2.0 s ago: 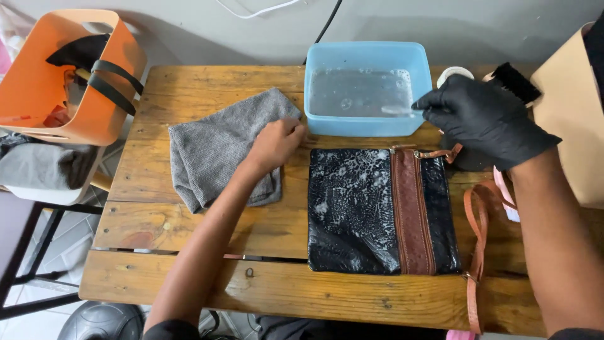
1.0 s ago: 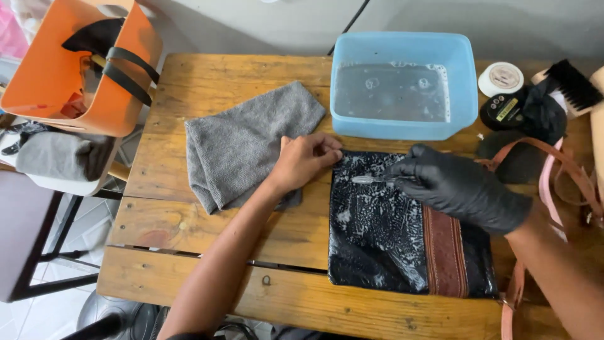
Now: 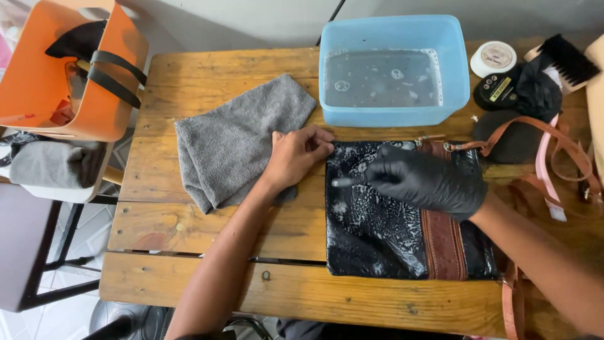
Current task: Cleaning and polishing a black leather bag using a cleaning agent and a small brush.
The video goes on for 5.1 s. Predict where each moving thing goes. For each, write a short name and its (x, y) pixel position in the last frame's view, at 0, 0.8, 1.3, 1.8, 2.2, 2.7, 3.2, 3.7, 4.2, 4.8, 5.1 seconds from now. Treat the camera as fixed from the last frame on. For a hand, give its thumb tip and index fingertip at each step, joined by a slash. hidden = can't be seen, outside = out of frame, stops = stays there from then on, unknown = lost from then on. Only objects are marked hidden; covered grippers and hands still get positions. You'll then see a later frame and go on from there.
small clear toothbrush: (356, 181) (354, 213) (355, 216) (373, 212) (391, 206) (417, 193) (428, 192) (411, 178) (407, 165) (381, 155) (361, 164)
left hand: (332, 150)/(331, 142) (331, 150)/(330, 142) (329, 150)/(330, 141) (330, 150)/(330, 144) (318, 143)/(317, 134) (284, 144)/(269, 115) (323, 168)/(320, 162) (326, 160)/(322, 165) (327, 149)/(325, 153) stops
right hand: (375, 196)/(368, 187) (372, 214)/(360, 204) (372, 219)/(361, 211) (392, 219)/(386, 219) (414, 203)/(403, 199) (435, 210)/(430, 207) (447, 202)/(444, 203) (431, 176)/(428, 168) (420, 184)/(422, 168) (381, 185)/(382, 172) (377, 188)/(374, 175)

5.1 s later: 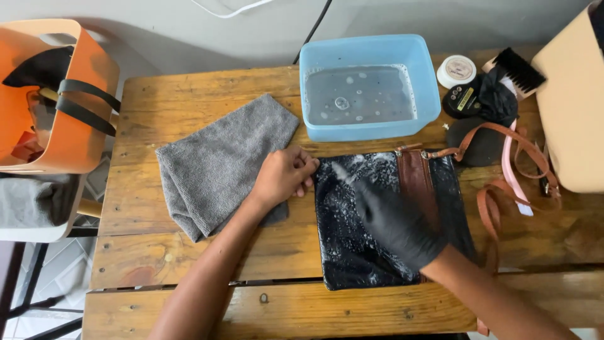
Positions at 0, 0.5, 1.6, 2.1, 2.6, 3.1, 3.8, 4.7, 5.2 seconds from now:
small clear toothbrush: (347, 178) (371, 183) (382, 177) (391, 169) (379, 188) (368, 208) (384, 228) (420, 234) (417, 248)
right hand: (364, 199)/(360, 187) (394, 184)/(401, 183) (388, 194)/(391, 182) (390, 196)/(396, 191) (393, 204)/(388, 191) (388, 220)/(384, 215) (403, 250)/(401, 248) (431, 272)/(420, 250) (430, 289)/(420, 265)

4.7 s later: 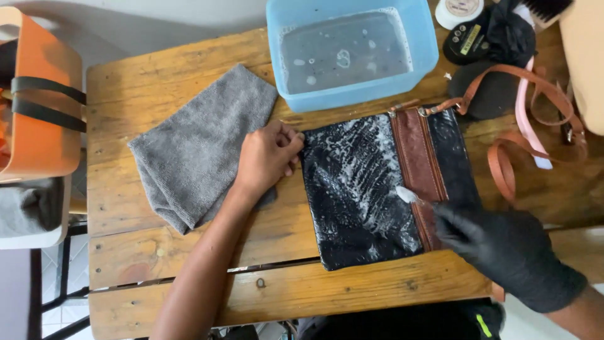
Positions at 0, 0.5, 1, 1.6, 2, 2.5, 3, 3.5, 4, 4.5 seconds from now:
small clear toothbrush: (420, 201) (417, 216) (380, 243) (356, 221) (342, 112) (362, 37) (400, 62) (354, 240) (337, 217) (326, 172)
left hand: (299, 137)/(293, 146) (300, 139)/(293, 148) (312, 188)/(283, 205) (332, 269)/(307, 248) (333, 270)/(313, 240) (329, 266)/(314, 235) (330, 267)/(313, 238) (333, 271)/(318, 274) (333, 272)/(319, 279) (333, 271)/(318, 280)
right hand: (434, 240)/(421, 218) (433, 258)/(421, 234) (406, 240)/(393, 225) (377, 231)/(379, 229) (371, 126)/(367, 115) (378, 38)/(379, 29) (420, 63)/(421, 57) (378, 235)/(369, 230) (361, 228)/(353, 223) (348, 185)/(339, 177)

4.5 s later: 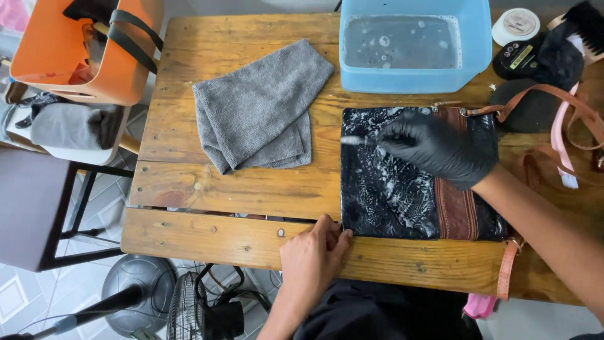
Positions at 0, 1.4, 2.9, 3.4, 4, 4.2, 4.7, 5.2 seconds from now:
small clear toothbrush: (366, 141) (368, 218) (409, 224) (447, 224) (393, 244) (419, 239) (385, 243) (421, 249)
left hand: (350, 234)/(334, 239) (329, 205)/(323, 205) (346, 230)/(340, 137) (345, 228)/(339, 137) stops
right hand: (383, 156)/(376, 148) (385, 218)/(379, 208) (429, 219)/(425, 210) (477, 241)/(470, 225) (414, 272)/(418, 254) (422, 266)/(426, 254) (403, 268)/(405, 261) (442, 274)/(446, 263)

